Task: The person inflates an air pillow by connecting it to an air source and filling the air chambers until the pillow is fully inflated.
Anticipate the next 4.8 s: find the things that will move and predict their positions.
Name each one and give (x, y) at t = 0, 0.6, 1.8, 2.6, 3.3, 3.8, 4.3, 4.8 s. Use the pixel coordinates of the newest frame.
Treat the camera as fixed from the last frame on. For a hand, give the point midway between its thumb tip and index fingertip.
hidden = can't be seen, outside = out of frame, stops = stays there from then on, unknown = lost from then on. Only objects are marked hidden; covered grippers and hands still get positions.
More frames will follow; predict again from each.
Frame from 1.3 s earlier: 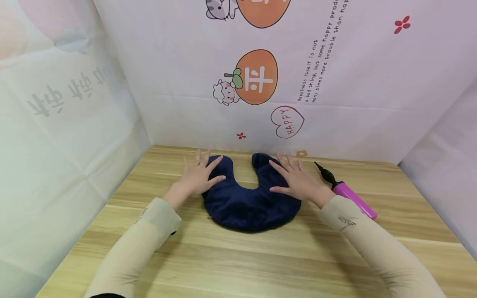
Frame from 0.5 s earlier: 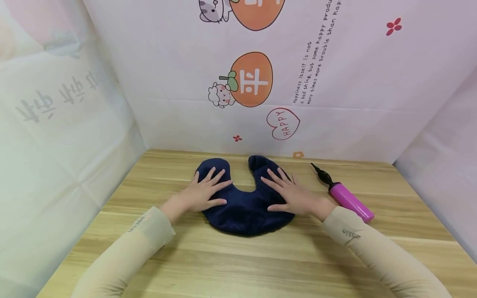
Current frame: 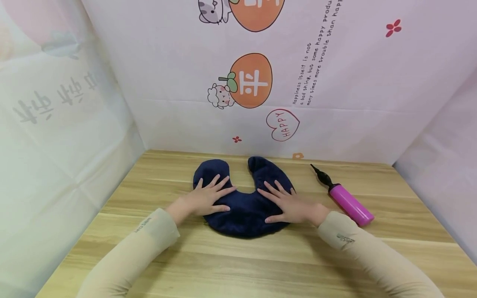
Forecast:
right hand: (266, 205) (263, 204) (262, 199) (269, 207) (263, 204) (262, 201) (258, 201) (256, 200)

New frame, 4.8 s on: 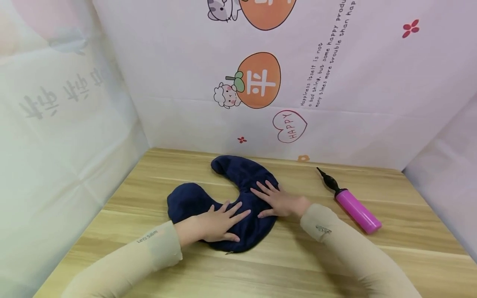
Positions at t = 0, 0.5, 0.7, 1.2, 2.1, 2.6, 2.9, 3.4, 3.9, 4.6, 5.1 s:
navy U-shaped neck pillow: (251, 205) (252, 201) (252, 199) (251, 198) (248, 196) (247, 193) (247, 192) stops
left hand: (250, 225) (255, 222) (256, 220) (255, 222) (258, 222) (260, 218) unknown

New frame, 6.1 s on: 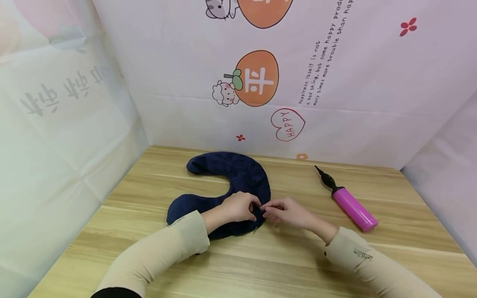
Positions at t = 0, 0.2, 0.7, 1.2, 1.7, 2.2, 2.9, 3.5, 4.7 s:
right hand: (268, 209) (268, 209) (266, 218) (257, 230) (257, 226) (260, 225) (270, 220) (275, 212) (279, 203)

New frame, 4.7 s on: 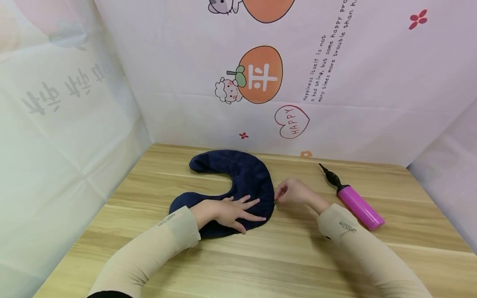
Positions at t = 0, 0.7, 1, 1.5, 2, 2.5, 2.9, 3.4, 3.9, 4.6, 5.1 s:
left hand: (260, 226) (256, 229) (250, 233) (255, 225) (265, 213) (262, 217) (261, 219) (261, 219) (259, 195) (266, 213) unknown
right hand: (283, 202) (283, 197) (280, 199) (277, 193) (278, 197) (277, 195) (277, 190) (277, 183) (278, 187) (280, 190) (278, 182)

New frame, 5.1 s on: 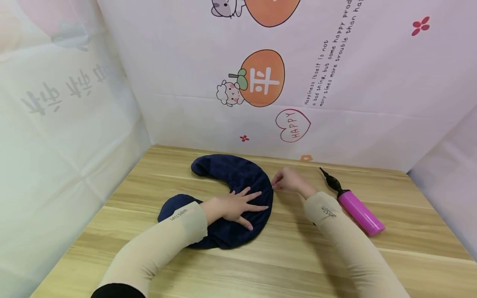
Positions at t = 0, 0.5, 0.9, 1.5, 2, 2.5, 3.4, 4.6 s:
right hand: (279, 186) (278, 182) (277, 179) (275, 173) (273, 171) (270, 170) (276, 177) (274, 190)

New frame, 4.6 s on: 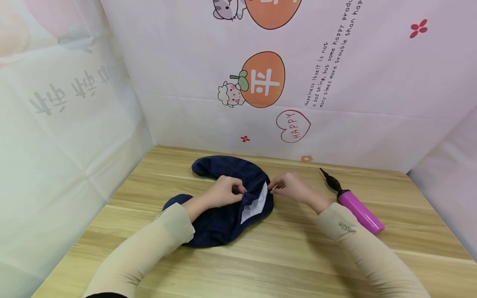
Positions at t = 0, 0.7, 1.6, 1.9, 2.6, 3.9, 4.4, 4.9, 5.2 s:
left hand: (248, 196) (241, 198) (262, 186) (258, 192) (257, 188) (253, 183) stops
right hand: (275, 190) (258, 199) (260, 193) (258, 192) (255, 188) (252, 184) (253, 182) (255, 178) (256, 177)

